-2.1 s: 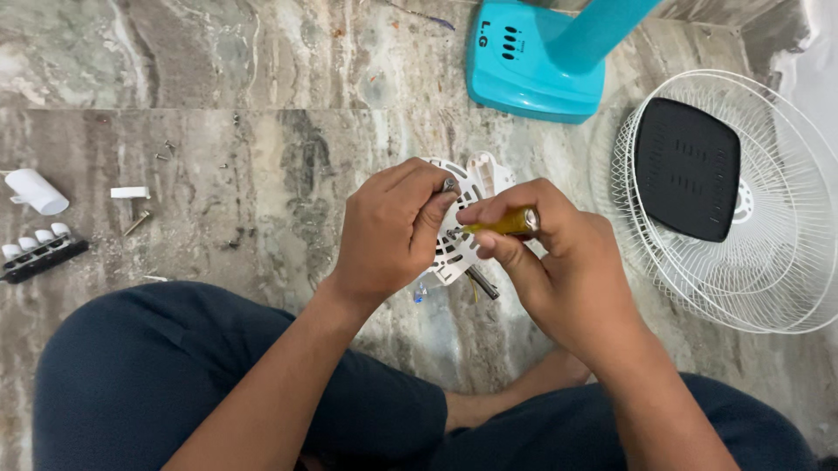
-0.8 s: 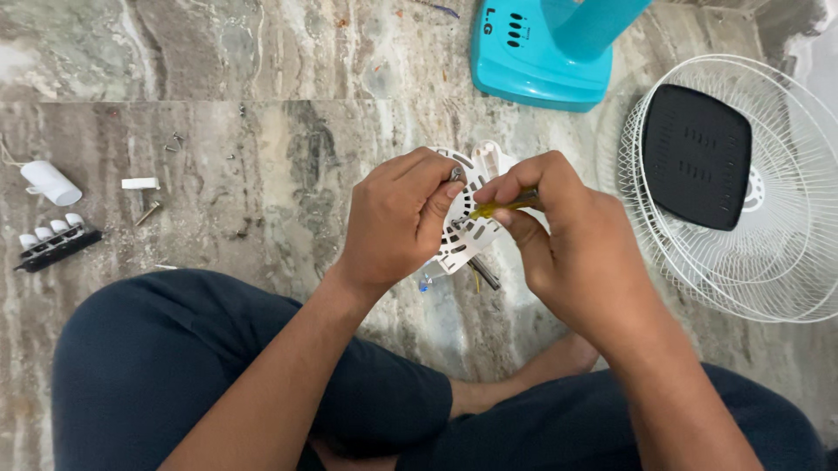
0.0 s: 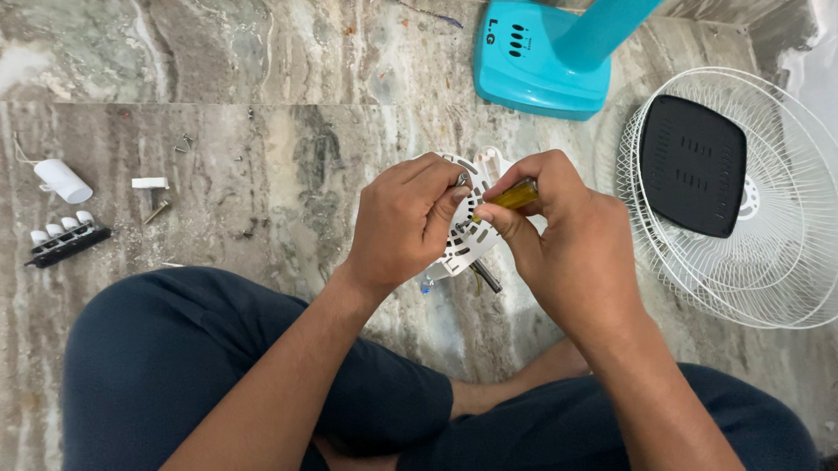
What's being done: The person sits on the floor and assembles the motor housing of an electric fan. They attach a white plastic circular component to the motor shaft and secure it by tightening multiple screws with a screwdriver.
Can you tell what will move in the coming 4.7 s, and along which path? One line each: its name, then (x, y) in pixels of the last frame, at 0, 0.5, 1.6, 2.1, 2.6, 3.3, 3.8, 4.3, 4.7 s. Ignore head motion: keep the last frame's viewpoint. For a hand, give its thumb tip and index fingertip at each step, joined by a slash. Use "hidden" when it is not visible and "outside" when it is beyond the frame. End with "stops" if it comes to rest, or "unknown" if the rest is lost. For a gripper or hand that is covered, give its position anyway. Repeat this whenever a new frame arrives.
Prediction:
yellow-handled screwdriver: (508, 200) (506, 203) (565, 204) (382, 204) (285, 215) (268, 217) (570, 173) (545, 174) (551, 185)
fan motor housing with white circular cover: (461, 217) (459, 215) (458, 232) (340, 228) (340, 228) (340, 228) (436, 201) (498, 202) (477, 211)
small metal screw: hidden hidden hidden hidden hidden hidden (511, 161) (497, 170) (491, 189)
left hand: (468, 188)/(459, 187) (467, 187)/(463, 185) (478, 203)/(479, 178) (275, 197)/(268, 190) (234, 162)/(225, 174) (249, 184)/(225, 195) (468, 185)/(438, 162) (498, 185)/(478, 167) (481, 204)/(471, 179)
right hand: (479, 211)/(512, 186) (486, 213)/(500, 165) (527, 192)/(536, 185) (330, 209)/(334, 204) (260, 224)/(263, 209) (246, 233)/(254, 224) (512, 166)/(518, 154) (510, 172)/(507, 160) (501, 197)/(496, 189)

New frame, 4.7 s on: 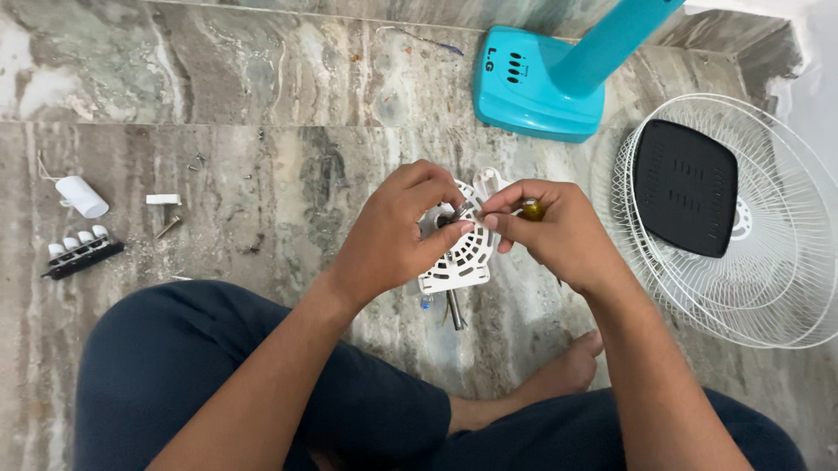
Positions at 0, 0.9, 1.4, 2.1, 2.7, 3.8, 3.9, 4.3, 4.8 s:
yellow-handled screwdriver: (533, 213) (528, 250) (514, 235) (488, 248) (477, 253) (499, 267) (499, 269) (570, 229) (554, 227)
fan motor housing with white circular cover: (456, 239) (454, 227) (463, 232) (449, 233) (448, 233) (451, 233) (451, 234) (451, 233) (462, 223)
left hand: (466, 230)/(457, 207) (470, 220)/(457, 158) (476, 232)/(461, 197) (474, 234)/(464, 191) (462, 230)/(460, 180) (474, 232)/(460, 185) (474, 233)/(460, 185) (473, 233)/(459, 185) (472, 209)/(455, 164)
right hand: (487, 223)/(483, 215) (486, 258)/(485, 255) (478, 251)/(478, 242) (471, 263)/(480, 191) (476, 258)/(479, 181) (482, 277)/(468, 258) (482, 277)/(469, 262) (531, 215)/(524, 212) (562, 191)/(571, 182)

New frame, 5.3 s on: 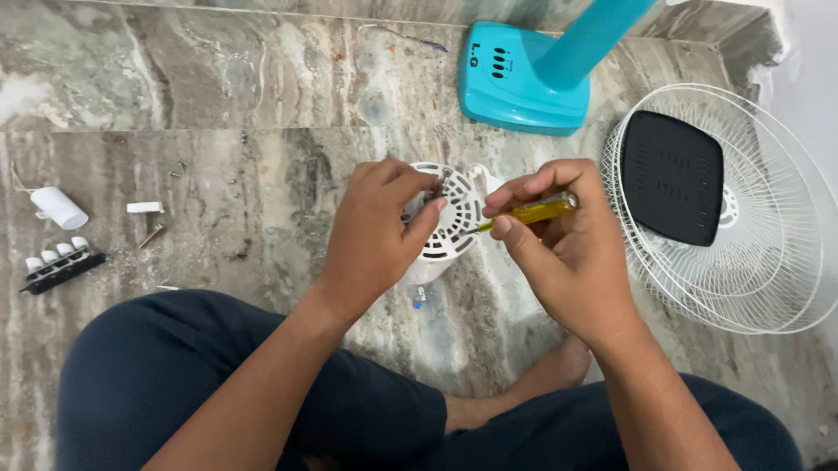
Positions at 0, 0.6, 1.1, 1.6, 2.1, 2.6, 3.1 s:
yellow-handled screwdriver: (526, 215) (509, 219) (497, 210) (489, 217) (481, 215) (490, 217) (483, 215)
left hand: (438, 206)/(436, 187) (447, 215)/(443, 201) stops
right hand: (501, 223)/(529, 190) (492, 232)/(516, 195) (472, 230)/(494, 183) (485, 223)/(490, 176) (493, 206)/(500, 179) (497, 211)/(518, 184) (485, 214)/(498, 181)

